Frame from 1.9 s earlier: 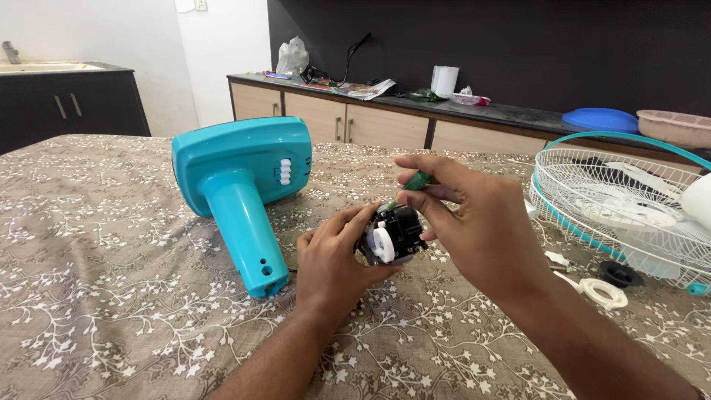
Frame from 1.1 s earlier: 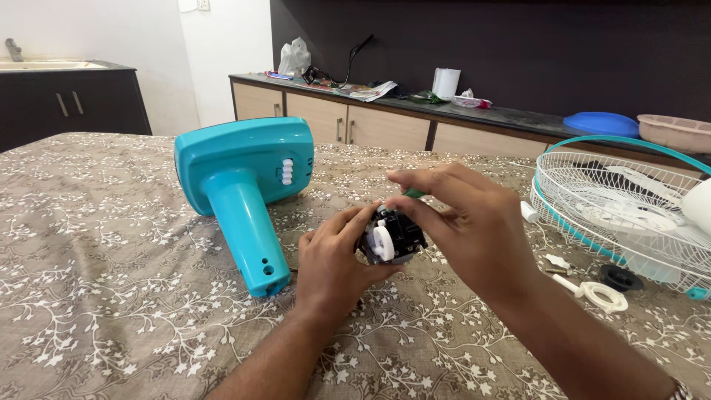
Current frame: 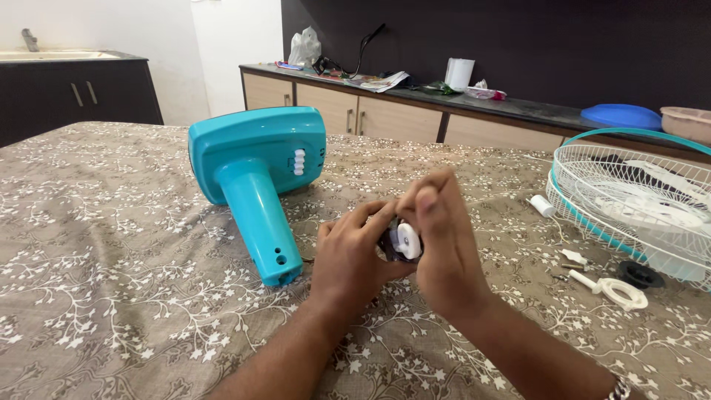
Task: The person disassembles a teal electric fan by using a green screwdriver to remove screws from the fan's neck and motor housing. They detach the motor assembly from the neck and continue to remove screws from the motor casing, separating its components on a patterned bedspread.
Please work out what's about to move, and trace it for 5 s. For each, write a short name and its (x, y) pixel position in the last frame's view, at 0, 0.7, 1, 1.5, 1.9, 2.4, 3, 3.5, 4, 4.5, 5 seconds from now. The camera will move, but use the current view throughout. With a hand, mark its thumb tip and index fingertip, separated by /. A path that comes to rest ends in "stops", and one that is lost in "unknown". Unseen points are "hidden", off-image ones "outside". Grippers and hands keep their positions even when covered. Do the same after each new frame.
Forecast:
green screwdriver: (433, 196) (449, 199) (428, 207) (423, 200) (421, 196) (422, 199) (415, 198) (428, 203) (422, 208) (421, 212) (421, 216)
right hand: (425, 199)/(413, 204) (490, 143)/(458, 175) (469, 148)/(446, 176) (421, 192)/(429, 179) (395, 205)/(410, 169) (401, 211)/(413, 176) (407, 209)/(397, 185) (415, 214)/(412, 186) (422, 222)/(420, 201) (424, 240)/(416, 216) (415, 237)/(413, 217)

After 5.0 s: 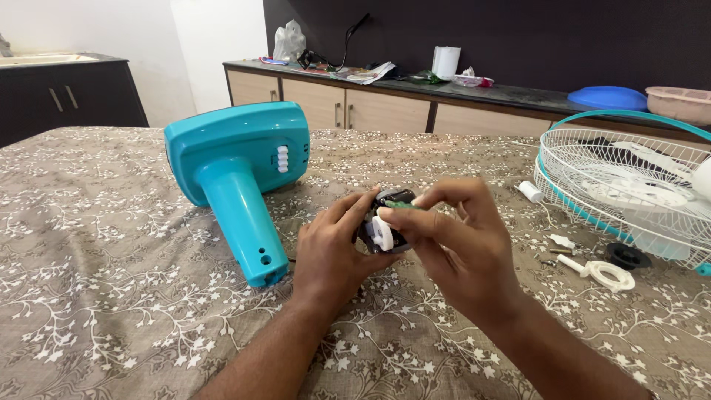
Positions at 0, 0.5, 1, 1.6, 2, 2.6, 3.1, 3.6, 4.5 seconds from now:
green screwdriver: (400, 206) (395, 202) (396, 203) (397, 204) (396, 202) (476, 160) (421, 190) (418, 207) (422, 205)
fan motor assembly with black gearbox and white wheel: (388, 223) (386, 224) (387, 225) (388, 226) (389, 225) (397, 225) (404, 237) (407, 245) (409, 249)
left hand: (399, 259)/(374, 188) (399, 259)/(375, 189) (397, 258)/(376, 189) (400, 261)/(378, 189) (401, 261)/(377, 189) (401, 262)/(378, 191) (394, 272)/(395, 202) (391, 276)/(400, 211) (396, 276)/(407, 215)
right hand: (396, 228)/(392, 208) (404, 222)/(397, 200) (392, 239)/(389, 217) (411, 226)/(398, 208) (413, 225)/(406, 207) (488, 142)/(474, 119) (399, 218)/(415, 206) (409, 226)/(414, 207) (421, 231)/(425, 206)

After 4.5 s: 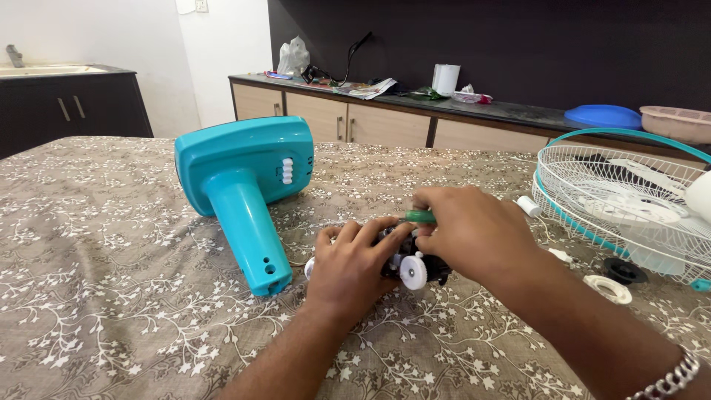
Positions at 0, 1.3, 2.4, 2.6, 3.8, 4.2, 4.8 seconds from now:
fan motor assembly with black gearbox and white wheel: (409, 260) (407, 256) (401, 244) (399, 243) (412, 258) stops
left hand: (395, 287)/(407, 227) (389, 281)/(403, 222) (394, 278)/(388, 210) (395, 277)/(385, 210) (391, 282)/(409, 220) (388, 282)/(400, 228) (390, 282)/(402, 225)
right hand: (421, 242)/(425, 217) (412, 239)/(423, 219) (391, 245)/(413, 223) (384, 251)/(395, 223) (409, 247)/(416, 214) (421, 253)/(418, 228) (415, 243)/(416, 233)

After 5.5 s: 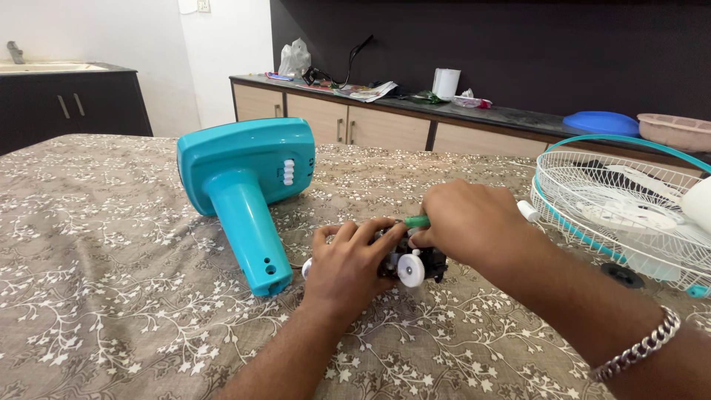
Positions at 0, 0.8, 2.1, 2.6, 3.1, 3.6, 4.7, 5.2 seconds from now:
green screwdriver: (418, 222) (409, 225) (423, 221) (411, 226) (431, 218) (467, 241) (566, 268) (472, 239)
fan motor assembly with black gearbox and white wheel: (410, 260) (409, 262) (410, 263) (407, 264) (408, 262) (405, 260) (397, 245) (393, 243)
left hand: (391, 286)/(401, 226) (392, 289)/(402, 233) (394, 287)/(403, 229) (393, 293)/(397, 237) (396, 291)/(401, 229) (397, 292)/(400, 226) (397, 284)/(384, 212) (394, 281)/(382, 210)
right hand: (416, 246)/(439, 232) (423, 256)/(426, 234) (417, 248)/(419, 239) (416, 251)/(413, 240) (420, 245)/(415, 235) (435, 248)/(433, 239) (547, 278)/(558, 271) (442, 236)/(431, 236)

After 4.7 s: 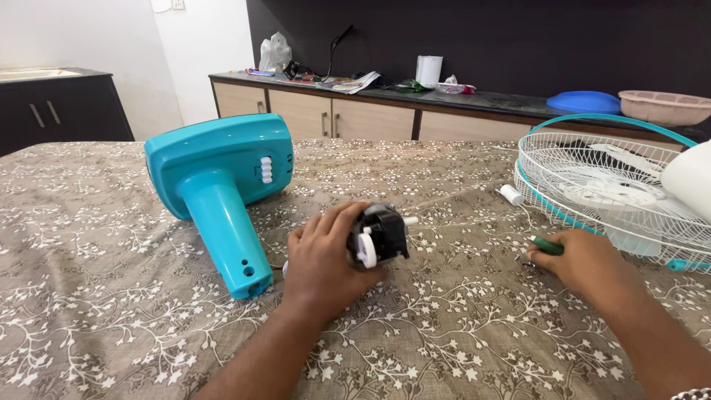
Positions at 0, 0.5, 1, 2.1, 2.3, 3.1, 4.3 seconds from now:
green screwdriver: (549, 247) (452, 224) (439, 225) (423, 238) (472, 237) (501, 263) (480, 236)
fan motor assembly with black gearbox and white wheel: (378, 234) (373, 233) (379, 240) (366, 255) (368, 249) (368, 241) (378, 230)
left hand: (380, 274)/(363, 202) (377, 271)/(360, 200) (379, 282)/(372, 209) (373, 303)/(376, 215) (373, 292)/(372, 212) (376, 272)/(365, 213) (369, 257)/(373, 207)
right hand: (531, 258)/(542, 250) (422, 223)/(412, 223) (417, 221)/(411, 240) (405, 241)/(403, 243) (469, 214)/(461, 192) (482, 234)/(490, 232) (480, 248)/(484, 239)

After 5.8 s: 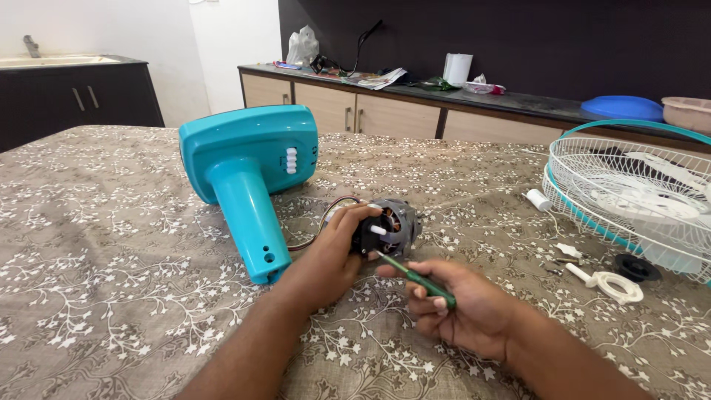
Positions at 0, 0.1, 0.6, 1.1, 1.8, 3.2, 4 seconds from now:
green screwdriver: (417, 279) (412, 283) (409, 287) (413, 283) (410, 284) (388, 258) (410, 263)
right hand: (418, 266)/(381, 271) (412, 271)/(376, 276) (409, 273)/(374, 280) (413, 270)/(380, 274) (410, 273)/(377, 279) (394, 263)/(397, 283) (390, 264)/(399, 271)

